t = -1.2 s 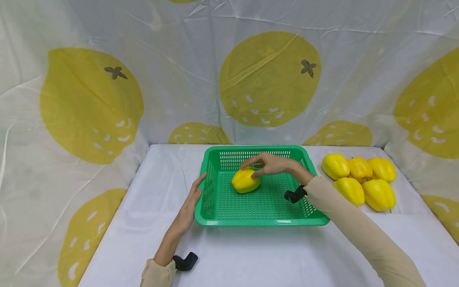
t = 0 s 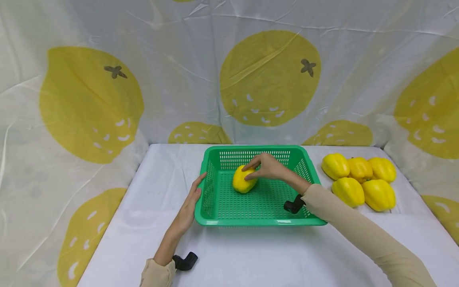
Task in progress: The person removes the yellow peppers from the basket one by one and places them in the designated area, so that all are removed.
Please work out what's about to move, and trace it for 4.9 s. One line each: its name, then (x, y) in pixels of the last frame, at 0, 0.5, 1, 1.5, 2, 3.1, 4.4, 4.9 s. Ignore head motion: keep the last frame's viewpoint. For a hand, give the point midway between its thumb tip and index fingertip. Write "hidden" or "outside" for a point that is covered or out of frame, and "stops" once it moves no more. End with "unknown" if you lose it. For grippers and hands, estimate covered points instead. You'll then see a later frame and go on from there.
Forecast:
yellow bell pepper: (245, 179) (245, 179) (244, 178) (245, 178) (245, 177) (244, 175) (243, 175) (244, 170)
right hand: (240, 176) (240, 175) (241, 175) (241, 174) (241, 169) (233, 173) (233, 174) (236, 167)

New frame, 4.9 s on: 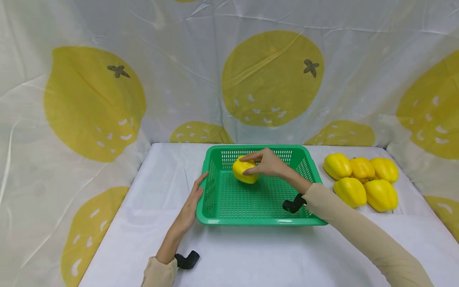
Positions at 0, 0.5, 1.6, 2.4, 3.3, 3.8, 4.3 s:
yellow bell pepper: (246, 170) (271, 158) (381, 166) (415, 188) (410, 198) (409, 199) hidden
right hand: (237, 168) (265, 154) (383, 159) (423, 180) (414, 190) (412, 191) unknown

